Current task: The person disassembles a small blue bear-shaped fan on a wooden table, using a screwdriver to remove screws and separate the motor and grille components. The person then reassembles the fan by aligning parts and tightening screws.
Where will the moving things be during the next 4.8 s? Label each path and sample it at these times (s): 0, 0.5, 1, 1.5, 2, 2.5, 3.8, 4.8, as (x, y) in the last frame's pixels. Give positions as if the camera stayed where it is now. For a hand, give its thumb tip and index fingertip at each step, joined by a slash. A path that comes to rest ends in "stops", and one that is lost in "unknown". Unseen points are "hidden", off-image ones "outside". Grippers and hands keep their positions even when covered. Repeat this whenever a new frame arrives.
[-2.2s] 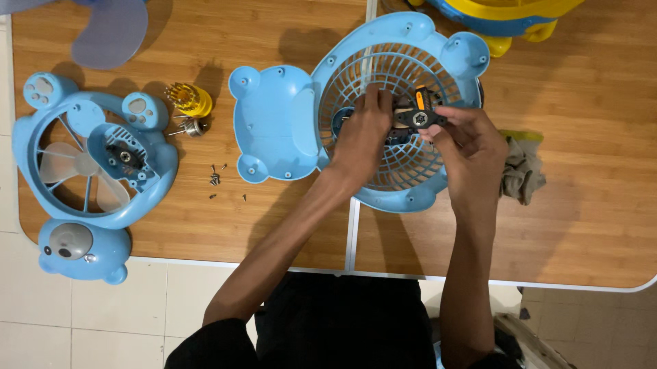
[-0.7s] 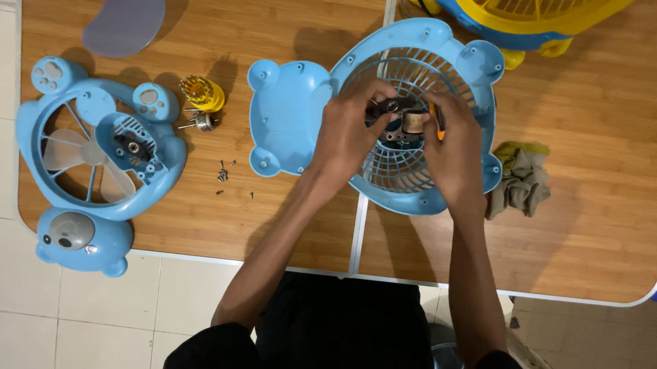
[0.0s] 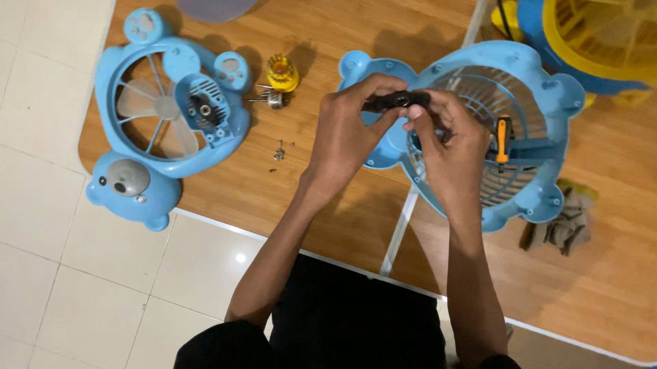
black motor bearing bracket: (398, 100) (302, 105) (285, 121) (278, 124) (276, 131) (278, 123) stops
fan motor stator with coil: (463, 139) (463, 139) (463, 139) (463, 139) (463, 139) hidden (464, 141) (480, 144)
left hand: (406, 110)/(401, 83) (284, 123)/(273, 100) (258, 141)/(257, 120) (266, 147)/(251, 115) (257, 131)/(254, 118) (373, 116)/(375, 106) (429, 151)/(458, 121) (444, 158)/(479, 111)
right hand: (412, 108)/(414, 95) (296, 107)/(300, 93) (280, 124)/(287, 120) (280, 124)/(282, 126) (273, 110)/(273, 107) (432, 96)/(435, 95) (468, 165)/(478, 120) (461, 163)/(497, 118)

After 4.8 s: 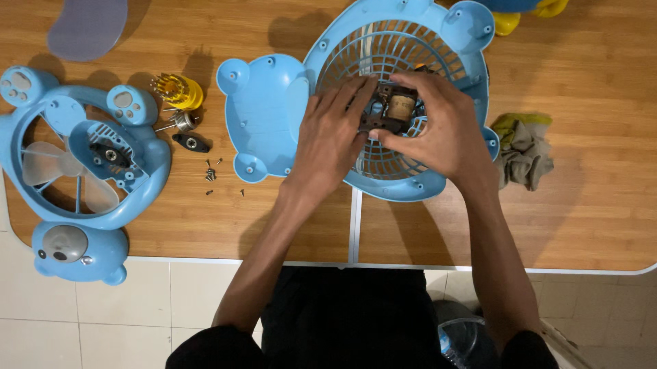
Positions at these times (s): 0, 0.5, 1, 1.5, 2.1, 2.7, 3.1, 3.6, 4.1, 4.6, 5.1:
orange and black screwdriver: (424, 71) (424, 71) (421, 81) (422, 74) (420, 73) (411, 85) (374, 105) (361, 103) (365, 104) (362, 105) (350, 120)
blue bear fan rear grille housing: (372, 105) (372, 105) (372, 105) (372, 105) (372, 105) (373, 113) (373, 113) (367, 112) (363, 112) stops
fan motor stator with coil: (390, 109) (397, 129) (397, 144) (403, 148) (379, 158) (351, 170) stops
left hand: (361, 134)/(373, 75) (382, 155)/(393, 106) (377, 140)/(394, 122) (391, 143)/(411, 124) (387, 149)/(412, 129) (360, 134)/(366, 96) (324, 108)/(333, 72) (320, 100)/(333, 63) (321, 99)/(333, 68) (321, 99)/(332, 74) (328, 107)/(341, 86)
right hand: (373, 138)/(394, 77) (380, 157)/(401, 99) (428, 93)/(420, 74) (424, 94)/(411, 81) (417, 91)/(408, 80) (403, 85)/(412, 47) (367, 113)/(375, 83) (346, 109)/(353, 87) (348, 111)/(354, 89) (346, 112)/(352, 90) (336, 133)/(341, 105)

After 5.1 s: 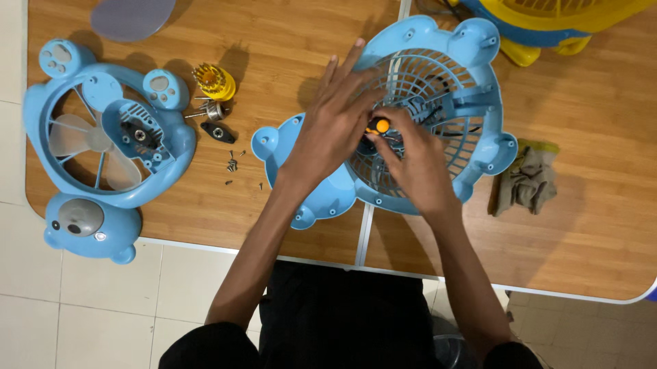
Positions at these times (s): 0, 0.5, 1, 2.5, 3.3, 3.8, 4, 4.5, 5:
orange and black screwdriver: (378, 126) (382, 135) (388, 132) (386, 126) (395, 126) (391, 127) (385, 123) (396, 121) (384, 122)
left hand: (366, 112)/(383, 93) (383, 145)/(389, 121) (382, 138)/(398, 111) (387, 138)/(398, 108) (394, 138)/(403, 112) (397, 140)/(388, 123) (401, 136)/(387, 111) (386, 134)/(399, 100) (388, 136)/(390, 106)
right hand: (369, 138)/(380, 111) (378, 146)/(384, 121) (376, 142)/(389, 126) (380, 132)/(403, 94) (385, 136)/(408, 86) (384, 135)/(403, 92) (384, 135)/(407, 92) (381, 133)/(409, 90) (384, 135)/(407, 97)

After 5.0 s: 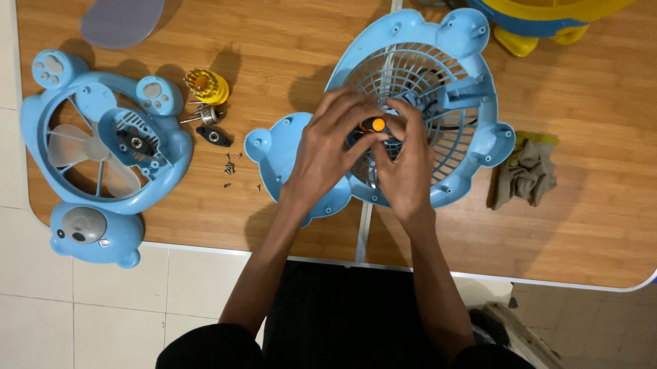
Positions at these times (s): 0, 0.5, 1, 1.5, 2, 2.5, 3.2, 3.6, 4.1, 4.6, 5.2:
right hand: (375, 137)/(395, 100) (370, 138)/(391, 100) (376, 136)/(400, 89) (375, 138)/(394, 91) (371, 142)/(392, 94) (368, 141)/(390, 94) (366, 141)/(387, 95) (369, 141)/(390, 91) (373, 135)/(402, 87) (375, 141)/(393, 95) (380, 132)/(397, 91)

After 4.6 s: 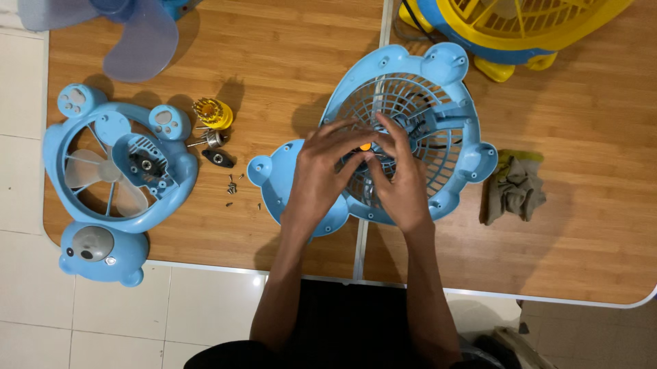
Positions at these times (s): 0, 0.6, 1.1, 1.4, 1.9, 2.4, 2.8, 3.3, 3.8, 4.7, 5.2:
orange and black screwdriver: (364, 147) (370, 140) (369, 133) (364, 129) (329, 121) (327, 125) (294, 124) (206, 145) (132, 185) (126, 199) (125, 191)
small metal screw: hidden hidden hidden hidden hidden hidden (347, 137) (248, 156) (167, 204) (181, 195) hidden
left hand: (368, 157)/(373, 135) (371, 152)/(377, 128) (372, 145)/(374, 122) (369, 140)/(362, 119) (339, 132)/(320, 115) (336, 133)/(320, 115) (291, 127)/(274, 110) (199, 149)/(176, 137) (125, 190)/(106, 184) (126, 200)/(108, 195) (135, 196)/(107, 189)
right hand: (366, 158)/(381, 116) (371, 150)/(384, 113) (364, 144)/(380, 103) (363, 146)/(370, 123) (351, 144)/(358, 137) (354, 144)/(357, 139) (352, 135)/(352, 127) (255, 154)/(255, 148) (175, 205)/(173, 196) (180, 188)/(177, 183) (154, 202)/(131, 178)

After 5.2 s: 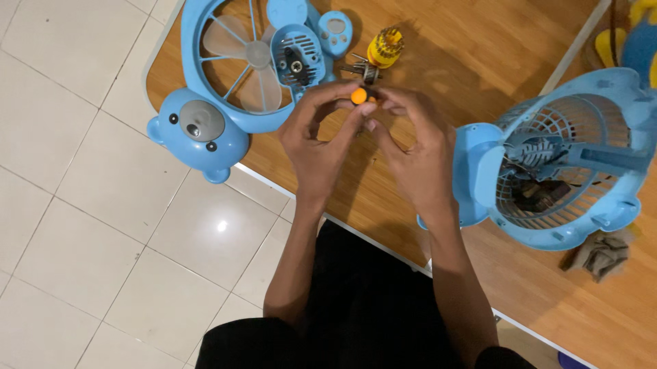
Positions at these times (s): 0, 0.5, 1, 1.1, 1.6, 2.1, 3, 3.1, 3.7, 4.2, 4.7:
orange and black screwdriver: (362, 97) (524, 143) (611, 199) (610, 203) (590, 199) (579, 196) (572, 195) (570, 202) (561, 214) (561, 213) (557, 208)
blue bear fan rear grille housing: (549, 164) (549, 164) (549, 164) (549, 164) (549, 164) (558, 180) (593, 184) stops
left hand: (368, 108)/(353, 86) (531, 161)/(531, 129) (621, 219)/(646, 194) (618, 222)/(639, 198) (586, 204)/(599, 186) (598, 190)/(599, 176) (587, 202)/(609, 193) (580, 215)/(607, 199) (554, 218)/(581, 205) (563, 223)/(595, 208) (551, 210)/(591, 202)
right hand: (373, 122)/(383, 89) (512, 143)/(535, 133) (578, 206)/(608, 193) (577, 211)/(610, 197) (562, 203)/(584, 193) (557, 199)/(578, 189) (548, 200)/(565, 188) (551, 206)/(575, 188) (541, 210)/(572, 202) (542, 213)/(566, 204) (538, 208)/(565, 201)

